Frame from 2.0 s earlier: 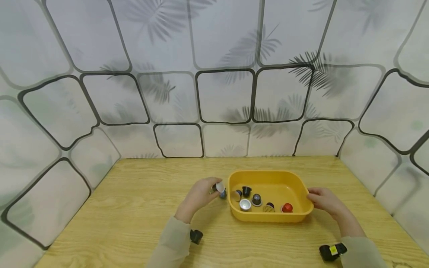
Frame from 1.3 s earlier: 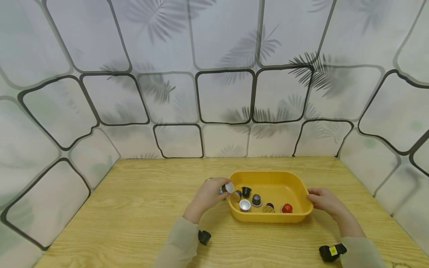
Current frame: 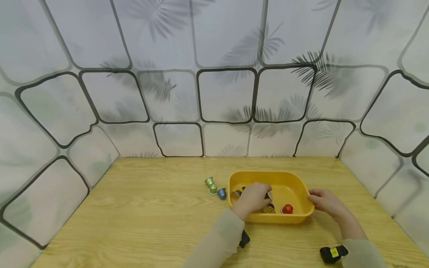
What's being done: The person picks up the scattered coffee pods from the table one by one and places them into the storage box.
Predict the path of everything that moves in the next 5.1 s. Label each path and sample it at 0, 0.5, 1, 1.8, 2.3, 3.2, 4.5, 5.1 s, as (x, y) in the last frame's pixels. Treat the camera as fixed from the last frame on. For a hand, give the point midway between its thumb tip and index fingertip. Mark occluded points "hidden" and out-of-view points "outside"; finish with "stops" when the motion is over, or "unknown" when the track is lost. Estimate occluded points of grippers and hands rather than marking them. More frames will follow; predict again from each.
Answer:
dark gray coffee pod: (268, 196) (269, 199) (268, 201) (268, 205) (267, 206) (267, 207) (264, 203) (264, 203)
left hand: (271, 195) (271, 198) (270, 200) (269, 203) (268, 204) (268, 205) (266, 191) (250, 184)

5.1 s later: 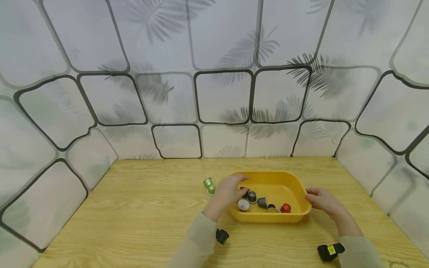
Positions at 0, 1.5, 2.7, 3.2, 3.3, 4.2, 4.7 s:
left hand: (248, 183) (214, 183) (217, 188) (217, 188) (217, 187) (213, 193) (212, 194)

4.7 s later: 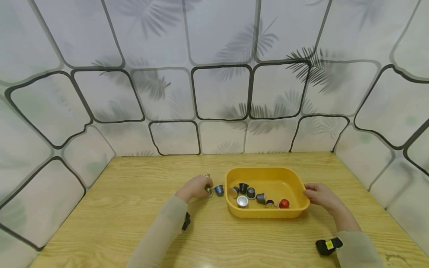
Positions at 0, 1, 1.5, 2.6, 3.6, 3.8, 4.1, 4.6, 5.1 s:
green coffee pod: (209, 191) (213, 179) (224, 176) (247, 178) (259, 178) (260, 180) (260, 182) (260, 186) (259, 187)
left hand: (211, 191) (217, 179) (227, 177) (250, 178) (262, 178) (262, 180) (263, 182) (262, 184) (259, 189)

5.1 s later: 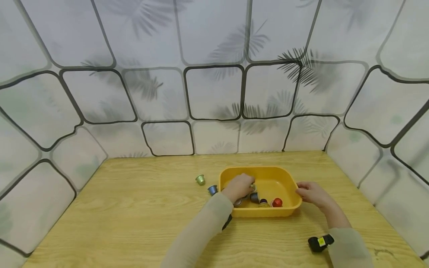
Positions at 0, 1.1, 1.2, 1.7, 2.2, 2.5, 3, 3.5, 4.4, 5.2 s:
left hand: (252, 188) (254, 186) (255, 185) (253, 180) (241, 176) (231, 174) (216, 174) (215, 183) (216, 191) (216, 187)

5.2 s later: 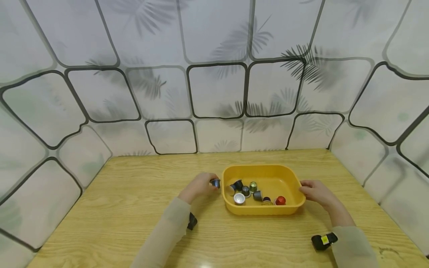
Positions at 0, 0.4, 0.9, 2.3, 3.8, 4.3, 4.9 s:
blue coffee pod: (216, 183) (217, 177) (223, 173) (255, 176) (271, 181) (271, 187) (269, 190)
left hand: (219, 185) (219, 179) (226, 176) (258, 178) (274, 183) (272, 190) (269, 192)

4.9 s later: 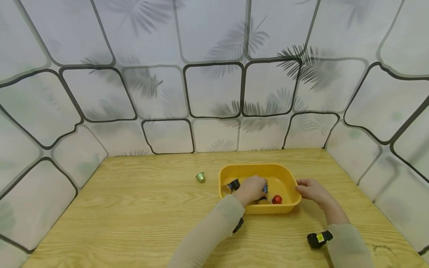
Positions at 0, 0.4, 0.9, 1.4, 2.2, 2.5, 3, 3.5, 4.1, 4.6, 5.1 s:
left hand: (265, 191) (265, 192) (265, 192) (265, 184) (239, 174) (226, 175) (215, 175) (205, 172) (204, 175) stops

